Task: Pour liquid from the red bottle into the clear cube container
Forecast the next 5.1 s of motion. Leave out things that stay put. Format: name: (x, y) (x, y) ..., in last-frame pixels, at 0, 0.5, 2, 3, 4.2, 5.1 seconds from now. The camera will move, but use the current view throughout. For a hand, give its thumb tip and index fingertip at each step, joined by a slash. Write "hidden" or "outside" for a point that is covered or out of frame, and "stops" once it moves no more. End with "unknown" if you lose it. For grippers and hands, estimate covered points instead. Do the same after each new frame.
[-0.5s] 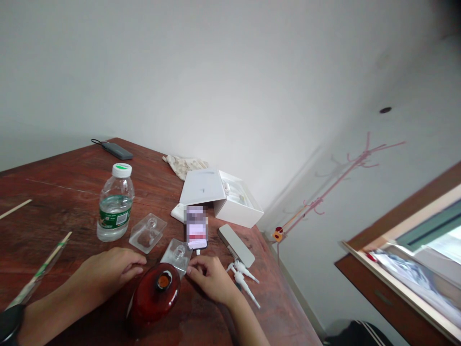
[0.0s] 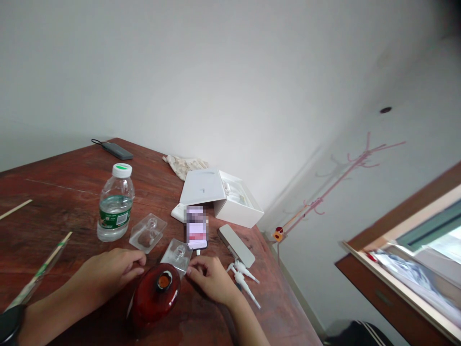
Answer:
red bottle: (154, 297) (154, 297) (154, 297) (154, 297) (154, 297) (142, 304)
left hand: (139, 270)/(136, 278) (136, 266)/(129, 272) (135, 269)/(127, 276) (136, 266)/(128, 277) (153, 271)/(143, 280) (152, 285)/(153, 270)
right hand: (185, 272)/(185, 276) (185, 271)/(185, 276) (184, 272)/(184, 276) (184, 274)/(184, 277) (183, 299)/(184, 281) outside/(159, 270)

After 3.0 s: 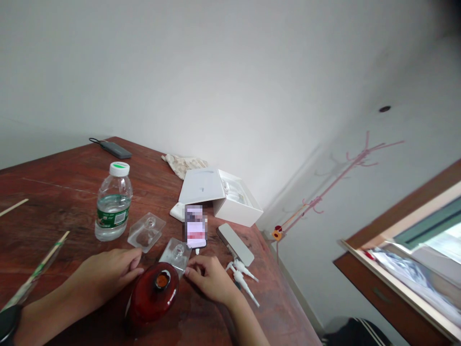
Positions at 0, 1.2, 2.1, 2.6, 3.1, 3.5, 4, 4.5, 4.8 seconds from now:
red bottle: (152, 297) (152, 297) (141, 304) (139, 308) (143, 307) (146, 306) (145, 307) (150, 306) (149, 305)
left hand: (135, 266)/(126, 276) (152, 271)/(142, 280) (151, 284)/(152, 270) unknown
right hand: (183, 274)/(183, 276) (182, 299)/(183, 281) outside/(158, 269) outside/(154, 277) outside/(155, 279) outside/(156, 277) outside/(153, 279) outside/(155, 283) outside/(155, 282)

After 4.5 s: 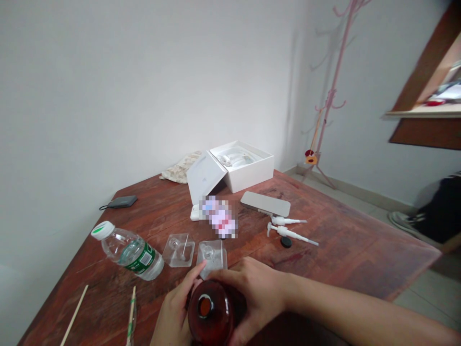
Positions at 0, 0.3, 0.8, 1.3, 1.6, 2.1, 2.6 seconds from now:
left hand: (203, 296)/(209, 264) (203, 299)/(209, 264) (197, 290)/(203, 271) (202, 290)/(200, 267) (206, 292)/(199, 267) (205, 287)/(193, 254) unknown
right hand: outside/(207, 291) outside/(206, 290) outside/(208, 288) outside/(210, 293) outside/(218, 298) (224, 266)/(219, 271) (225, 282)/(214, 280)

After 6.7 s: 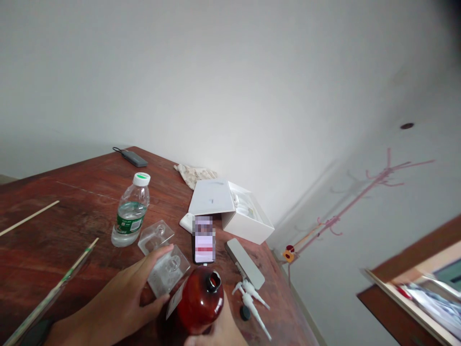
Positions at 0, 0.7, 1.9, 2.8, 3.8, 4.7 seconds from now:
red bottle: (194, 304) (210, 289) (210, 291) (206, 290) (200, 281) (201, 280)
clear cube container: (168, 272) (171, 275) (167, 283) (163, 286) stops
left hand: (166, 292)/(172, 249) (165, 295)/(172, 245) (168, 310)/(176, 251) (167, 316)/(175, 257) (160, 314)/(174, 258) (157, 316)/(175, 261)
right hand: outside/(190, 273) (199, 336)/(204, 272) (203, 339)/(203, 269) (198, 341)/(200, 270) (183, 309)/(200, 263) (185, 306)/(202, 260)

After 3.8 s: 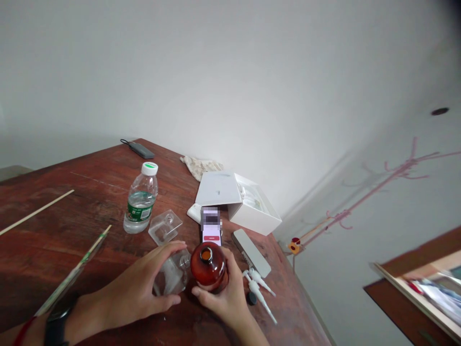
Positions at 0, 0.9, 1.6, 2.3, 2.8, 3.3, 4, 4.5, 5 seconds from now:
red bottle: (209, 268) (210, 267) (209, 266) (208, 266) (208, 266) (208, 265) (208, 266) (212, 266) (226, 273)
right hand: (193, 292)/(209, 251) (195, 290)/(210, 248) (195, 290)/(210, 247) (193, 291)/(209, 249) (193, 292)/(208, 249) (193, 292)/(208, 249) (192, 294)/(208, 248) (195, 294)/(211, 250) (211, 292)/(226, 252)

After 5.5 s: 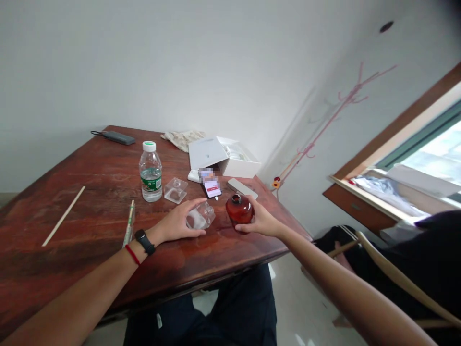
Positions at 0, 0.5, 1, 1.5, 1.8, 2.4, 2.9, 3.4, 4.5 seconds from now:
red bottle: (240, 210) (234, 215) stops
right hand: (233, 229)/(234, 199) (231, 236)/(230, 207) (232, 236)/(229, 210) (233, 237)/(229, 211) (233, 236)/(229, 211) (236, 233)/(225, 210) (237, 233)/(224, 206) stops

